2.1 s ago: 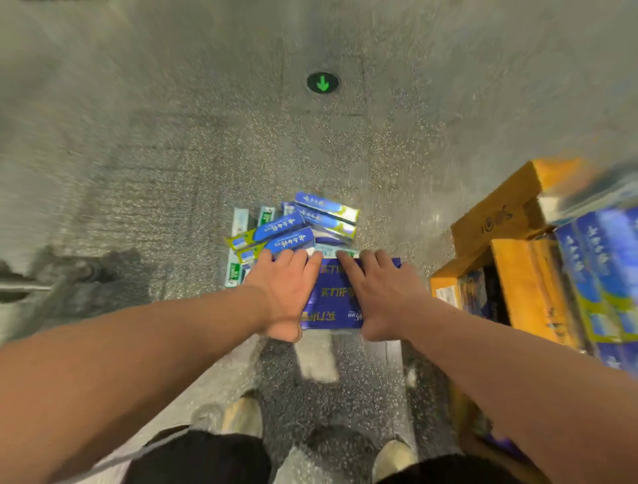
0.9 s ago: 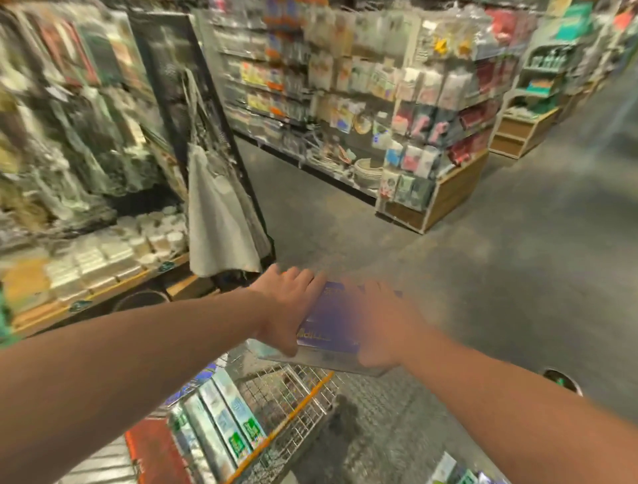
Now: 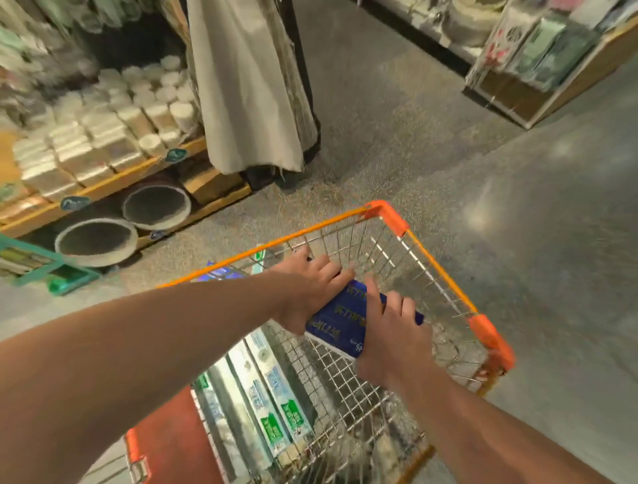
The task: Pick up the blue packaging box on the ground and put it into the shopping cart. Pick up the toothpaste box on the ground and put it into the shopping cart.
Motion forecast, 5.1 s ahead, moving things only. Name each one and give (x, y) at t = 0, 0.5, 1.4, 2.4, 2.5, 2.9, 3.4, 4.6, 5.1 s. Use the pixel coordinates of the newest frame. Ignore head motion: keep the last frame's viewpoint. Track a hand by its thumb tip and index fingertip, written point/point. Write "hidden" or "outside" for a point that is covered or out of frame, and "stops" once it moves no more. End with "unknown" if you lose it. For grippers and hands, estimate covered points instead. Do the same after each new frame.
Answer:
bunch of dark blue boxes with gold lettering: (346, 317) (325, 337) (315, 341) (322, 391) (322, 393) (323, 393) (323, 389) (327, 360) (327, 360)
left hand: (307, 328)/(349, 265) (279, 338)/(328, 295) (276, 333)/(322, 301) (291, 374)/(346, 352) (297, 369)/(349, 353) (300, 376)/(350, 353) (295, 396)/(350, 354) outside unknown
right hand: (352, 350)/(374, 274) (310, 371)/(345, 309) (295, 369)/(334, 313) (305, 417)/(359, 360) (306, 423)/(362, 364) (306, 428)/(361, 371) (306, 423)/(363, 372) outside unknown

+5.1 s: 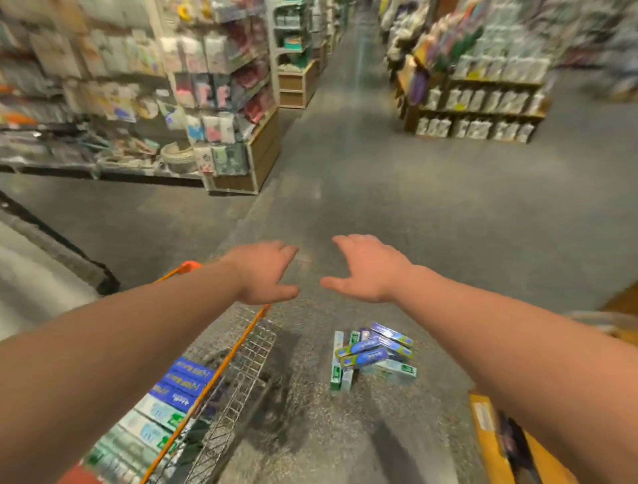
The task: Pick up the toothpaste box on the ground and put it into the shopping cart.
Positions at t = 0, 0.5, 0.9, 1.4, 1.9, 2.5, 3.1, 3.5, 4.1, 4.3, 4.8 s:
pair of blue and yellow toothpaste boxes: (361, 352) (361, 352) (361, 352) (361, 352) (361, 353) (360, 355) (359, 354) (362, 329) (358, 250) (354, 243) (259, 268)
left hand: (301, 288)/(292, 249) (395, 286)/(388, 251) (394, 279)/(383, 256) (377, 301)/(367, 291) (365, 358)/(352, 342) (360, 362)/(355, 346) (359, 359)/(354, 345) (360, 337)/(356, 317) (353, 258)/(347, 236) (350, 259)/(343, 227) (254, 306)/(235, 252)
right hand: (319, 280)/(337, 242) (419, 279)/(428, 247) (409, 271)/(414, 248) (377, 302)/(376, 282) (370, 357)/(360, 328) (370, 362)/(358, 339) (368, 361)/(361, 342) (371, 334)/(364, 314) (371, 258)/(364, 234) (376, 253)/(363, 224) (291, 292)/(269, 247)

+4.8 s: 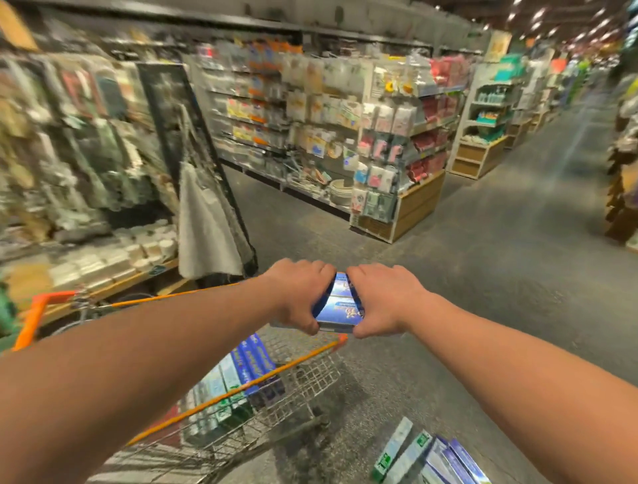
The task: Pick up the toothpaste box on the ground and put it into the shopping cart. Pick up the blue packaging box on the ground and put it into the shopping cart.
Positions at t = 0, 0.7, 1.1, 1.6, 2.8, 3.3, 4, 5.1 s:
pair of blue and yellow toothpaste boxes: (340, 302) (146, 313) (175, 318) (188, 371) (183, 395) stops
left hand: (319, 328)/(326, 279) (125, 330)/(151, 289) (158, 325)/(184, 299) (176, 370)/(207, 355) (174, 395)/(205, 379) (167, 399)/(203, 384) (160, 388)/(190, 370) (172, 384)/(210, 344)
right hand: (351, 334)/(353, 288) (145, 338)/(166, 297) (195, 324)/(200, 305) (184, 374)/(203, 368) (163, 402)/(204, 388) (165, 400)/(201, 393) (175, 386)/(196, 380) (171, 412)/(233, 387)

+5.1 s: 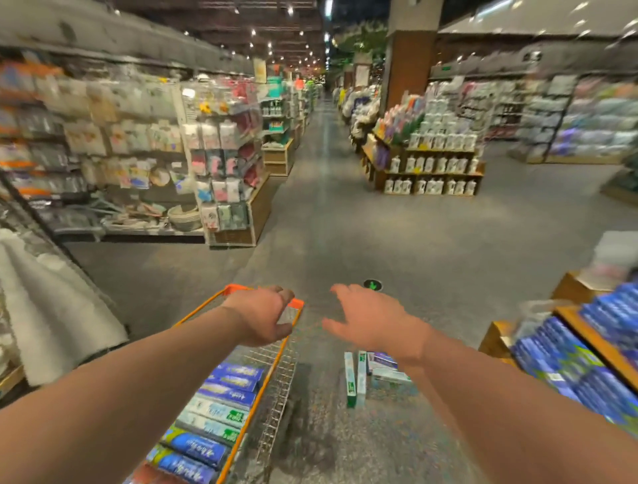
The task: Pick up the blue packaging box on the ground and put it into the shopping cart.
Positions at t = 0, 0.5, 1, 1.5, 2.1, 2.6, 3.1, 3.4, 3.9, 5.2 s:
pair of blue and yellow toothpaste boxes: (386, 359) (386, 359) (386, 359) (386, 359) (386, 359) (386, 359) (391, 357) (390, 357) (391, 358) (408, 237)
left hand: (294, 323)/(291, 295) (400, 261)/(389, 247) (401, 238)/(395, 231) (400, 246)/(394, 241) (390, 310)/(382, 309) (388, 346)/(382, 340) (387, 362)/(385, 348) (386, 361)/(386, 348) (385, 362)/(385, 351) (404, 245)/(395, 230)
right hand: (320, 321)/(335, 295) (415, 269)/(419, 255) (410, 246)/(418, 239) (405, 247)/(409, 243) (390, 311)/(393, 302) (391, 345)/(393, 334) (400, 370)/(394, 345) (399, 368)/(395, 348) (398, 368)/(396, 352) (422, 244)/(412, 226)

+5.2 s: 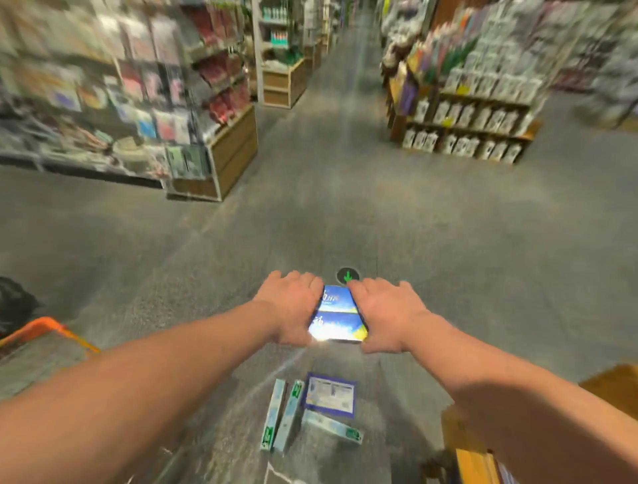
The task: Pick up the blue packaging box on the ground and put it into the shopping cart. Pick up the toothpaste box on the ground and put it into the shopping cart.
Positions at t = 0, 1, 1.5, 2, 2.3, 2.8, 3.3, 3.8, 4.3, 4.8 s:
pair of blue and yellow toothpaste boxes: (337, 313) hidden hidden outside outside outside outside outside outside outside
left hand: (319, 338)/(314, 293) outside unknown
right hand: (356, 343)/(352, 291) outside unknown

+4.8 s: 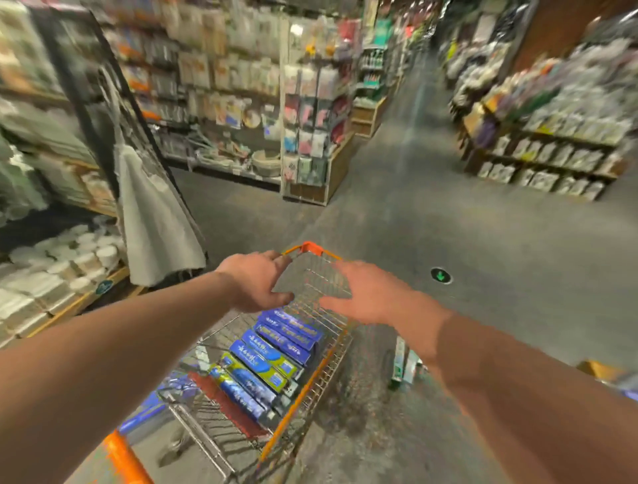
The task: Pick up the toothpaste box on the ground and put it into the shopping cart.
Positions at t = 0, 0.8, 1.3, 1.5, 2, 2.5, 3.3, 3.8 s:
left hand: (296, 295)/(290, 256) (543, 283)/(527, 245) (539, 265)/(529, 240) (523, 248)/(514, 232) (476, 273)/(466, 263) (428, 325)/(417, 317) (405, 354)/(398, 343) (403, 356)/(403, 345)
right hand: (316, 304)/(330, 268) (587, 297)/(582, 256) (556, 274)/(556, 249) (534, 257)/(536, 239) (479, 274)/(477, 259) (436, 327)/(431, 312) (417, 355)/(407, 343) (418, 350)/(405, 333)

